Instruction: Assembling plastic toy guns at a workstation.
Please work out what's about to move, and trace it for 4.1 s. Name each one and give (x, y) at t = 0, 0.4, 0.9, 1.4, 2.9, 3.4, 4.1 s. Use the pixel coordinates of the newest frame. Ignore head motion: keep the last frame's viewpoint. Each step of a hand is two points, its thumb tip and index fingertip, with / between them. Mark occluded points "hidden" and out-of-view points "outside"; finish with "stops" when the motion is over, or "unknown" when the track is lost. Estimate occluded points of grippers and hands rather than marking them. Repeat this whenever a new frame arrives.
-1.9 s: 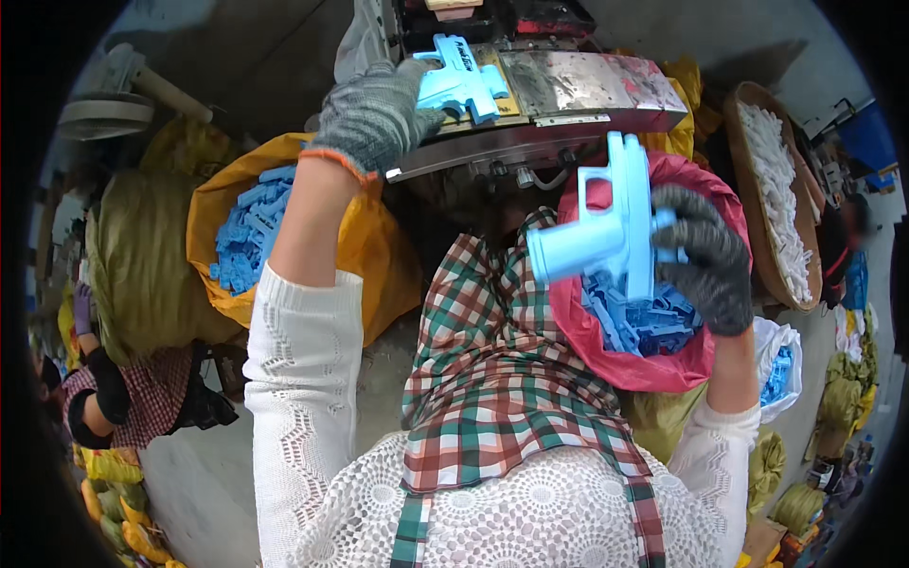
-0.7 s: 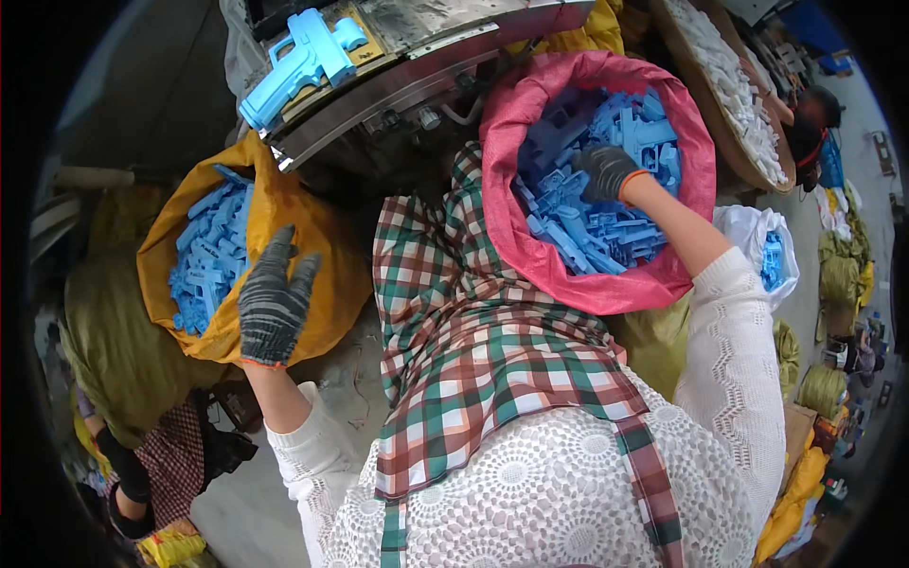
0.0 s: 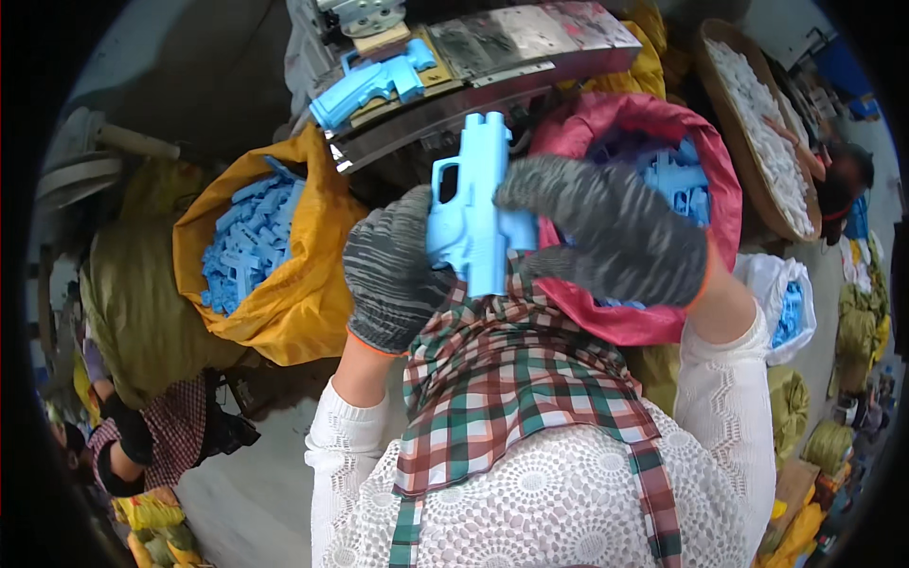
light blue toy gun: (379, 78) (384, 70) (239, 200) hidden hidden hidden hidden
light blue toy gun: (476, 213) (512, 119) (389, 74) (381, 73) (381, 73) (294, 173) hidden
light blue toy gun: hidden hidden hidden hidden (547, 91) (409, 77) (367, 79)
left hand: (443, 241)/(433, 189) (352, 96)/(324, 53) (243, 237)/(196, 221) (326, 275)/(307, 237) (359, 114)/(311, 77) (292, 226)/(255, 199) (409, 283)/(398, 241)
right hand: (543, 260)/(503, 189) (567, 161)/(563, 100) (442, 84)/(416, 46) (592, 180)/(580, 177) (608, 131)/(605, 77) (472, 94)/(448, 52) (583, 201)/(580, 186)

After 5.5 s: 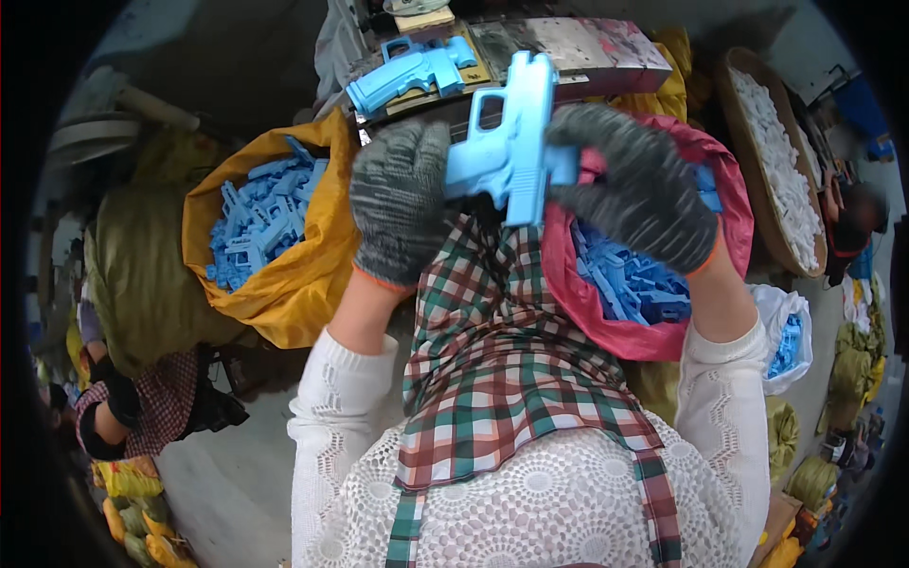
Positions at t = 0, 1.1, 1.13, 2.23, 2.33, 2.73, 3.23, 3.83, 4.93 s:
light blue toy gun: (511, 149) (415, 70) (415, 70) (415, 70) (415, 70) (424, 66) (318, 130) hidden hidden
light blue toy gun: hidden hidden hidden (506, 218) (514, 216) (566, 141) (466, 78) (418, 68) (418, 68)
left hand: (454, 177)/(441, 127) (318, 234)/(288, 194) (325, 234)/(296, 193) (473, 243)/(475, 216) (469, 238)/(474, 204) (397, 95)/(365, 59) (318, 174)/(282, 145) (321, 235)/(292, 194) (524, 246)/(512, 166)
right hand: (568, 197)/(564, 136) (567, 160)/(558, 148) (584, 190)/(576, 181) (563, 228)/(541, 193) (577, 228)/(555, 197) (614, 173)/(612, 119) (520, 101)/(506, 53) (634, 181)/(621, 176) (602, 192)/(570, 161)

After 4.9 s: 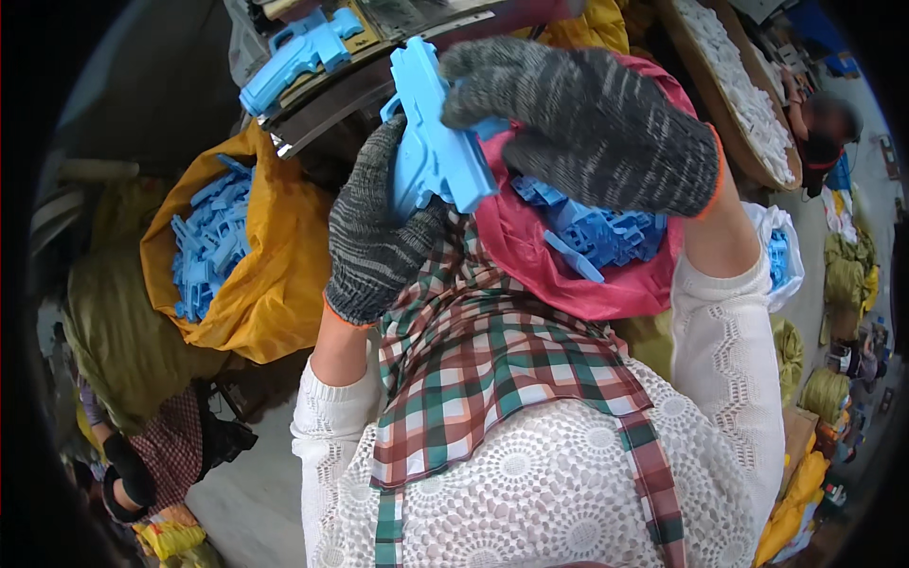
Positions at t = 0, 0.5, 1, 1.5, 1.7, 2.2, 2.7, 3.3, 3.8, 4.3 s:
light blue toy gun: (305, 54) (322, 45) (197, 190) hidden hidden hidden hidden hidden hidden hidden
light blue toy gun: (436, 139) (456, 75) (321, 46) (300, 59) (300, 59) (300, 59) (300, 59) (316, 37) (166, 227) hidden
light blue toy gun: hidden hidden hidden hidden hidden (445, 199) (403, 212) (423, 88) (307, 47) (308, 47)
left hand: (461, 206)/(428, 122) (308, 83)/(273, 54) (211, 227)/(165, 216) (367, 281)/(353, 237) (420, 280)/(410, 236) (453, 249)/(449, 206) (348, 186)/(371, 177) (300, 87)/(276, 44) (189, 256)/(157, 255) (217, 231)/(221, 249)
right hand: (534, 129)/(484, 101) (551, 99)/(531, 45) (387, 47)/(362, 18) (548, 183)/(540, 159) (556, 198)/(543, 172) (524, 192)/(513, 145) (498, 225)/(458, 199) (513, 130)/(498, 57) (371, 31)/(344, 7) (609, 131)/(597, 112)

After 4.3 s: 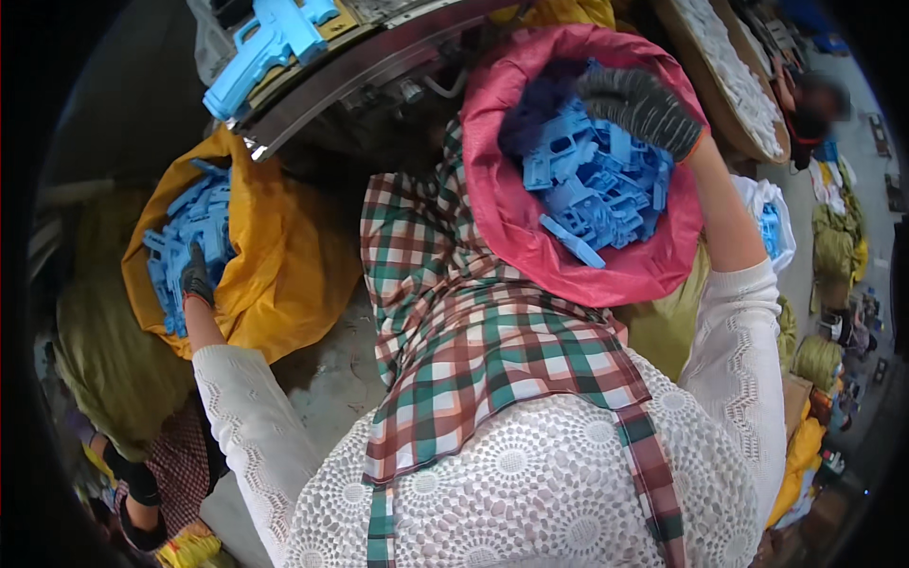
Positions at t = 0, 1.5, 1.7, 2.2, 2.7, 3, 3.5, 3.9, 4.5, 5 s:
light blue toy gun: hidden (431, 124) (444, 80) (367, 17) (280, 52) (288, 51) (288, 51) (288, 51) (288, 51) (227, 112)
light blue toy gun: hidden hidden hidden hidden hidden hidden (565, 154) (489, 141) (371, 112) (337, 36)
left hand: (203, 240)/(208, 258) (317, 151)/(325, 126) (231, 82)/(194, 64) (238, 104)/(221, 74) (236, 286)/(195, 274) (256, 310)/(237, 304) (238, 340)/(214, 322) (319, 304)/(259, 248) (351, 155)/(314, 86) (227, 167)/(189, 140)
right hand: (593, 110)/(579, 91) (511, 138)/(479, 96) (529, 110)/(509, 52) (435, 45)/outside (344, 25)/outside (595, 169)/(550, 137) (591, 138)/(580, 134) (558, 112)/(531, 94) (459, 134)/(425, 90) (425, 40)/outside

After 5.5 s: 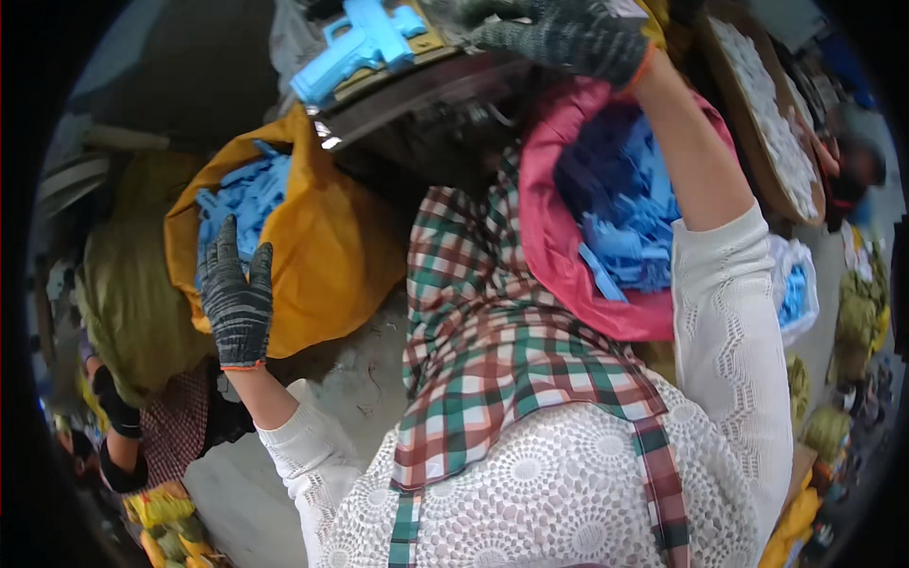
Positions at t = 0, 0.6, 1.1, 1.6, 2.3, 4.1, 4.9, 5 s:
light blue toy gun: hidden hidden (517, 158) (418, 115) (434, 62) (363, 46) (254, 138) (210, 221)
light blue toy gun: hidden hidden hidden hidden hidden (471, 219) (408, 53) (362, 53)
left hand: (258, 257)/(224, 223) (369, 276)/(365, 228) (505, 198)/(505, 157) (393, 143)/(409, 127) (331, 104)/(307, 58) (435, 184)/(442, 183) (265, 183)/(224, 159) (220, 238)/(171, 226)
right hand: (485, 55)/(455, 36) (563, 150)/(562, 141) (553, 183)/(523, 148) (509, 170)/(499, 93) (510, 86)/(493, 25) (536, 212)/(510, 184) (473, 70)/(454, 25) (419, 52)/(398, 20)

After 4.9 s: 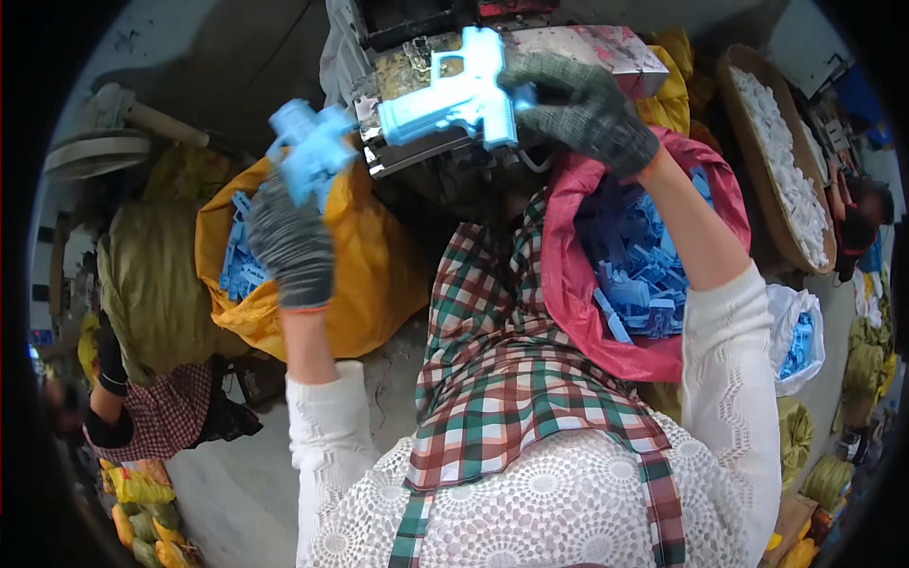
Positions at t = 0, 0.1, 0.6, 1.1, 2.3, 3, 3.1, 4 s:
light blue toy gun: (314, 149) (260, 217) hidden hidden hidden hidden hidden hidden
light blue toy gun: (466, 97) (423, 89) (417, 78) (417, 78) (412, 79) hidden hidden hidden
light blue toy gun: hidden hidden hidden (653, 232) (515, 155) (421, 87) stops
left hand: (317, 192)/(282, 162) (264, 235)/(218, 214) (367, 246)/(357, 213) (427, 266)/(425, 235) (397, 117)/(386, 73) (335, 256)/(307, 223) (419, 295)/(411, 256) (491, 246)/(492, 225)
right hand: (521, 120)/(508, 77) (474, 96)/(458, 63) (603, 247)/(597, 235) (653, 228)/(648, 205) (581, 186)/(574, 127) (498, 93)/(478, 60) (595, 268)/(570, 233) (570, 303)/(570, 278)

